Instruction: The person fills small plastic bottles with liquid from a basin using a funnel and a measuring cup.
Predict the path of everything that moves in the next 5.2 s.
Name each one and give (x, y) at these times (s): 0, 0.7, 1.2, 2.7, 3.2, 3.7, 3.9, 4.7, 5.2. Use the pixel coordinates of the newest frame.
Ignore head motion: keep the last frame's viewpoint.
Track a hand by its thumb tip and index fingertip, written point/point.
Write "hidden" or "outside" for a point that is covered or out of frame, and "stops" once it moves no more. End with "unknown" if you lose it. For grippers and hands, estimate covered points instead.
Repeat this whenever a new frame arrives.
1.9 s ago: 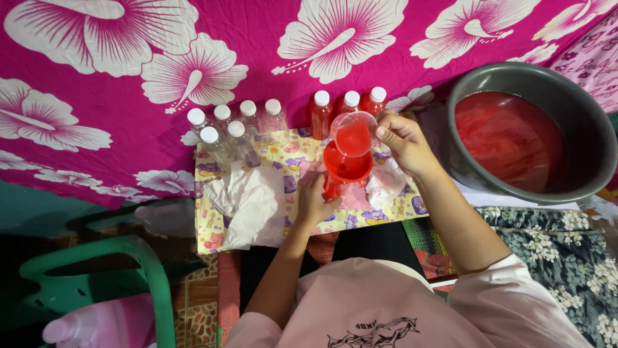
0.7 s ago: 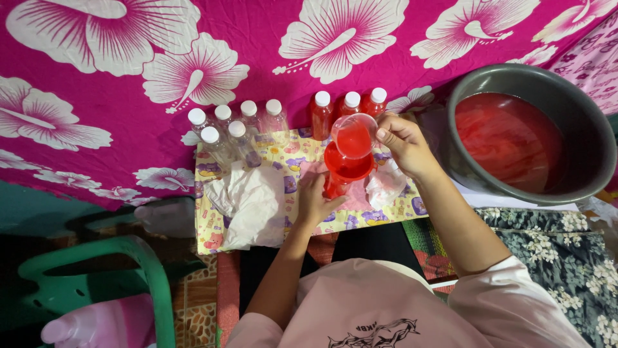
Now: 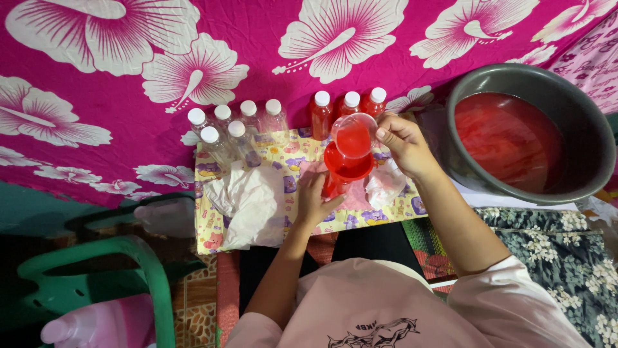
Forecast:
right hand: (373, 130)/(376, 143) (373, 131)/(375, 144) (371, 139)/(372, 151) (373, 145)/(376, 159) stops

